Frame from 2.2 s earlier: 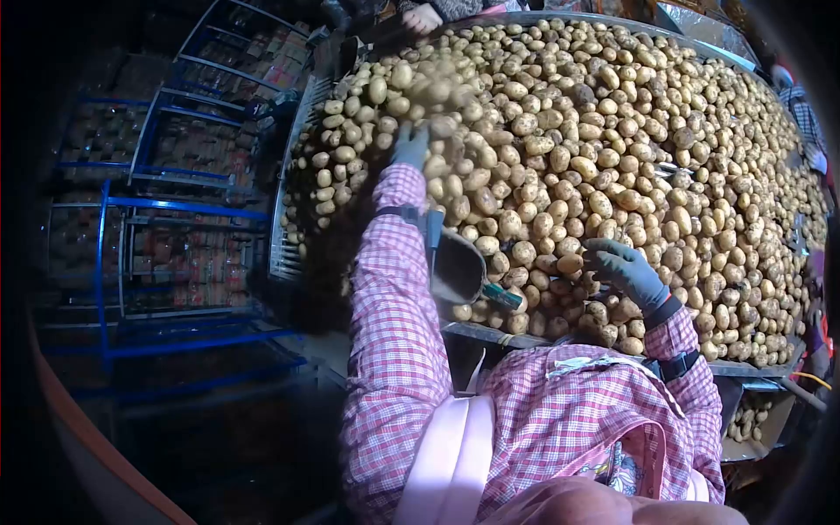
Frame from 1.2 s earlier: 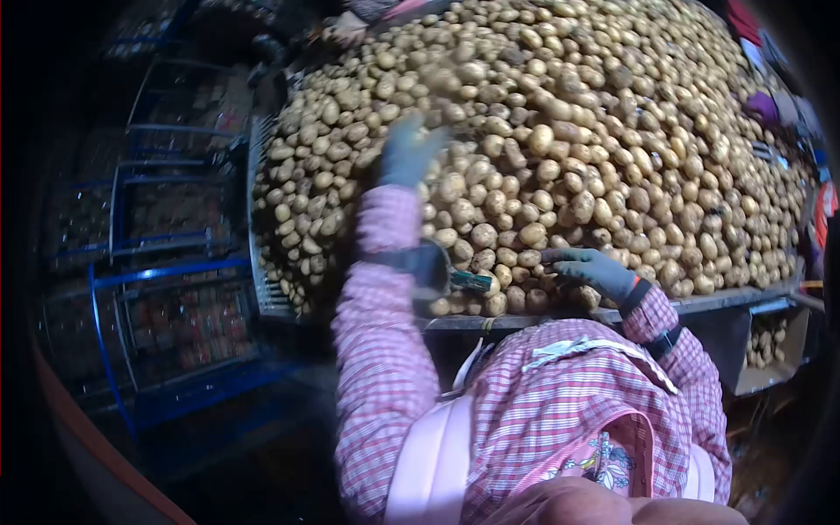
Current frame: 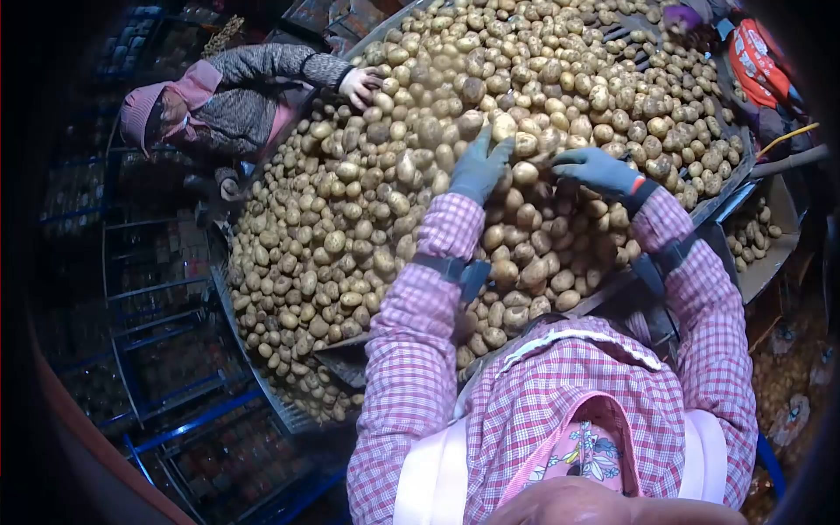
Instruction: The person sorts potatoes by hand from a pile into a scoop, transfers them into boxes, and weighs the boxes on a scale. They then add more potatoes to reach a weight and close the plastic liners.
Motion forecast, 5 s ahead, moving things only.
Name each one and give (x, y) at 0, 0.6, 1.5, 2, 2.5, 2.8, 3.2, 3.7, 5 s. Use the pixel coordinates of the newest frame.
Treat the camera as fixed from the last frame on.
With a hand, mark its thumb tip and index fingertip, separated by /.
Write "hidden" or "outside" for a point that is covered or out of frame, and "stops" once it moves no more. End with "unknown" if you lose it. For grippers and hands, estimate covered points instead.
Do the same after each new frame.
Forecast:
large pale oval potato: hidden (477, 155) (469, 206) (658, 263) hidden hidden hidden hidden hidden
round yellow potato: hidden hidden (501, 206) (660, 295) hidden hidden hidden hidden hidden
left hand: (510, 143)/(486, 131) (464, 138)/(476, 128) (442, 185)/(459, 171) (657, 236)/(655, 219) (525, 194)/(534, 190) (408, 234)/(412, 224) (455, 275)/(451, 257) (562, 223)/(546, 206) (646, 306)/(662, 285)
right hand: (558, 168)/(553, 168) (547, 96)/(544, 98) (502, 181)/(485, 186) (660, 266)/(653, 254) (797, 307)/(800, 298) (611, 217)/(602, 209) (551, 256)/(544, 248) (594, 218)/(575, 224) (740, 434)/(744, 419)

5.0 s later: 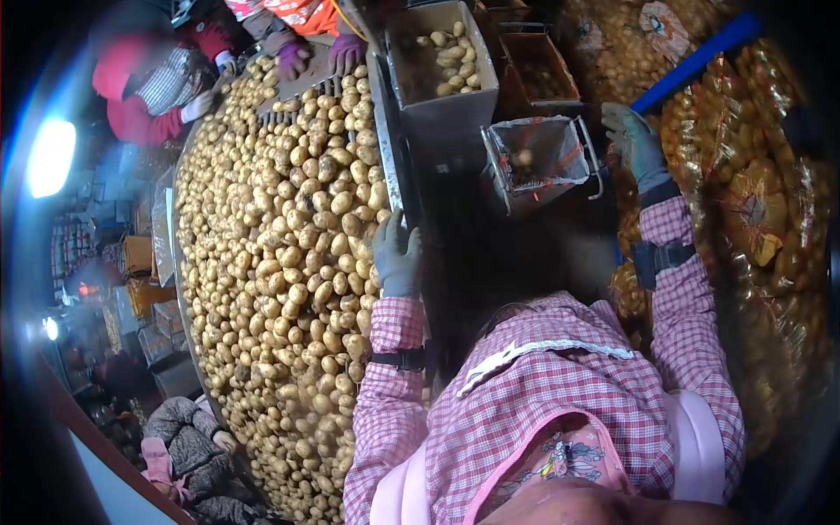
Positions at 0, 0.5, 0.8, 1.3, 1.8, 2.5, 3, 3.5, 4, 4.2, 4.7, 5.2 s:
left hand: (416, 234)/(398, 212) (431, 221)/(393, 203) (436, 217)/(381, 215) (443, 210)/(385, 210) (447, 190)/(388, 199) (418, 180)/(383, 211) (522, 125)/(520, 130) (545, 125)/(541, 133) (582, 192)/(579, 190) (511, 353)/(506, 359) (389, 431)/(389, 434) (384, 440)/(390, 440)
right hand: (625, 112)/(610, 105) (639, 181)/(629, 189) (635, 144)/(628, 156) (645, 124)/(640, 133) (597, 67)/(594, 76) (562, 24)/(574, 35) (549, 22)/(554, 28) (521, 11)/(528, 19) (509, 25)/(515, 31) (514, 27)/(519, 32) (539, 21)/(543, 24) (547, 23)/(552, 27)

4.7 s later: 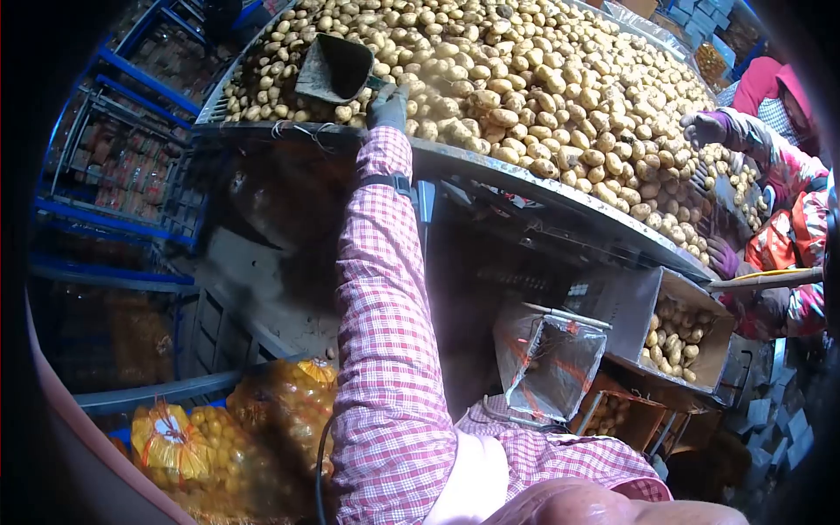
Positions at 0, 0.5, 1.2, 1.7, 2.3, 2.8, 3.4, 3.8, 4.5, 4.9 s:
metal scoop with green handle: (335, 70) (338, 74) (527, 73) (652, 125) (725, 234) (725, 234) hidden hidden hidden hidden
left hand: (403, 86)/(397, 87) (395, 80)/(389, 87) (558, 161)/(558, 147) (687, 222)/(689, 208) (653, 398)/(669, 365) (654, 387)/(670, 357) (658, 389)/(677, 360) (670, 394)/(668, 367) (673, 363)/(665, 364) (686, 377)/(681, 377)
right hand: (656, 453)/(651, 456) (650, 459)/(645, 462) (640, 449)/(634, 449) (642, 468)/(639, 464) (671, 461)/(657, 464) (648, 482)/(636, 486) (667, 485)/(662, 488) (703, 465)/(694, 469) (717, 468)/(710, 470) (731, 452)/(725, 454)

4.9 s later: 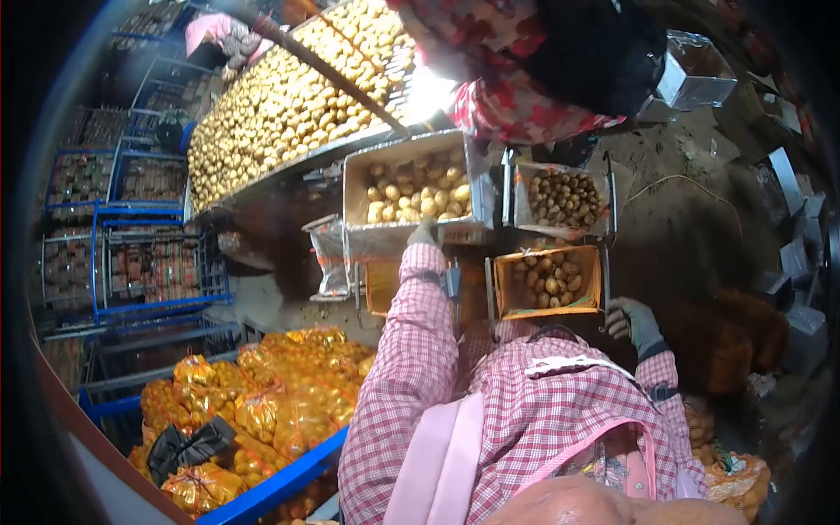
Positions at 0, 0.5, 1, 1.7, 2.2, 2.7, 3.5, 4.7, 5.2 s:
cardboard box of potatoes: (415, 188) (415, 188) (415, 188) (415, 188) (415, 188) (415, 188) (413, 188) (402, 205) (551, 201)
clear plastic box liner: (417, 192) (417, 192) (412, 190) (409, 189) (414, 188) (406, 182) (411, 181) (408, 191) (570, 189)
left hand: (431, 219)/(431, 221) (392, 208)/(392, 211) (351, 215)/(350, 214) (348, 166)/(351, 160) (393, 225)/(397, 214) (450, 224)/(450, 209) (355, 199)/(353, 204) (297, 209)/(299, 214) (419, 193)/(414, 200)
right hand: (621, 300)/(611, 305) (493, 212)/(492, 216) (406, 201)/(405, 200) (439, 163)/(441, 160) (477, 152)/(474, 154) (431, 177)/(430, 167) (460, 184)/(481, 185) (494, 202)/(518, 208) (663, 218)/(673, 228)

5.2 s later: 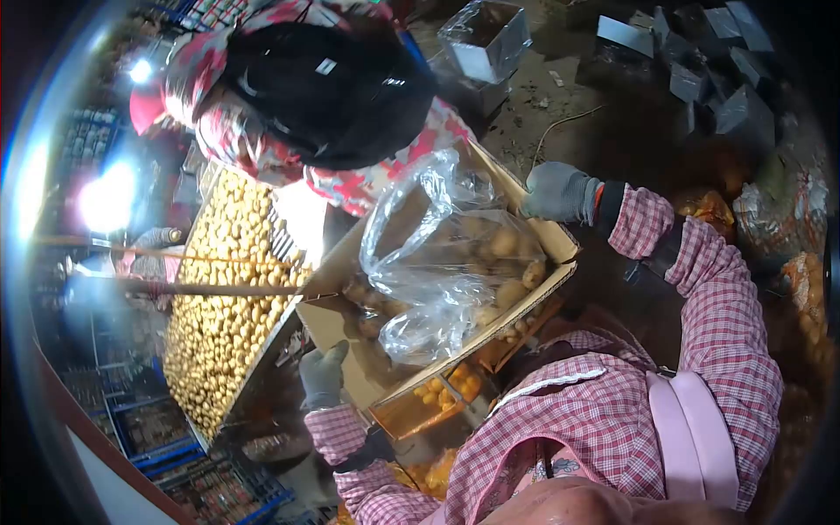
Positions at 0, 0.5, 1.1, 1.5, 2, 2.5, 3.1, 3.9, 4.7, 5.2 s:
cardboard box of potatoes: (436, 276) (478, 256) (466, 261) (475, 244) (564, 102) (618, 83) (650, 53) outside outside outside
clear plastic box liner: (436, 260) (476, 239) (468, 241) (472, 230) (569, 85) (629, 70) (669, 55) outside outside outside
left hand: (343, 344)/(344, 352) (370, 319)/(368, 323) (367, 327)/(369, 337) (375, 328)/(375, 338) (499, 137)/(498, 169) (564, 73)/(547, 84) (600, 9)/(593, 13) outside outside outside
right hand: (523, 210)/(542, 206) (562, 199)/(569, 200) (547, 207)/(565, 198) (562, 183)/(567, 182) (609, 74)/(607, 82) (667, 75)/(673, 83) (714, 109)/(716, 112) outside outside outside

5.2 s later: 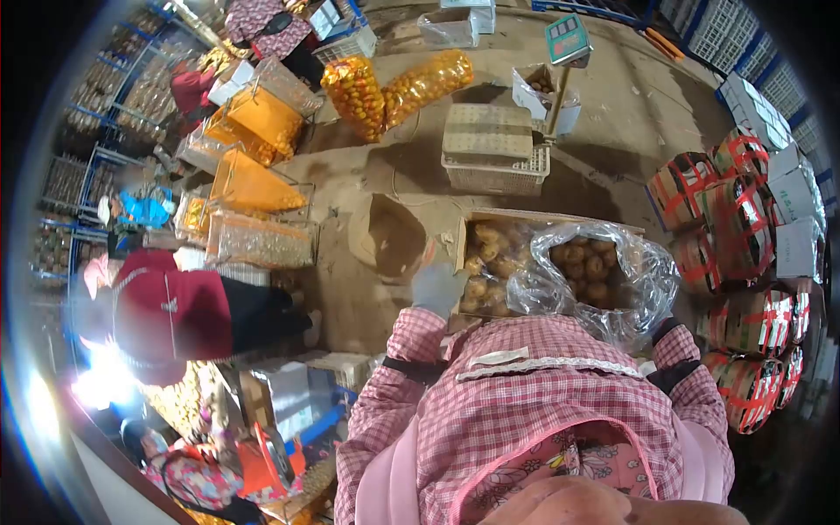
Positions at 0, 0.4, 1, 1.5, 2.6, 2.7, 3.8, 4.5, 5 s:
cardboard box of potatoes: (549, 270) (517, 182) (496, 106) (485, 94) stops
clear plastic box liner: (591, 276) (557, 190) (517, 122) (482, 107) (489, 104) (489, 104) (472, 74) (496, 100) (489, 77)
left hand: (469, 272)/(449, 277) (444, 166)/(428, 175) (456, 66)/(446, 68) (482, 58)/(481, 59) (411, 58)/(418, 60) (423, 52)/(431, 53) (469, 24)/(472, 28) (518, 62)/(520, 69) (473, 43)/(483, 42)
right hand: (633, 291)/(631, 285) (598, 218)/(596, 211) (532, 156)/(535, 156) (482, 138)/(490, 145) (450, 152)/(447, 156) (450, 154)/(447, 158) (470, 110)/(470, 118) (528, 142)/(532, 152) (489, 103)/(500, 111)

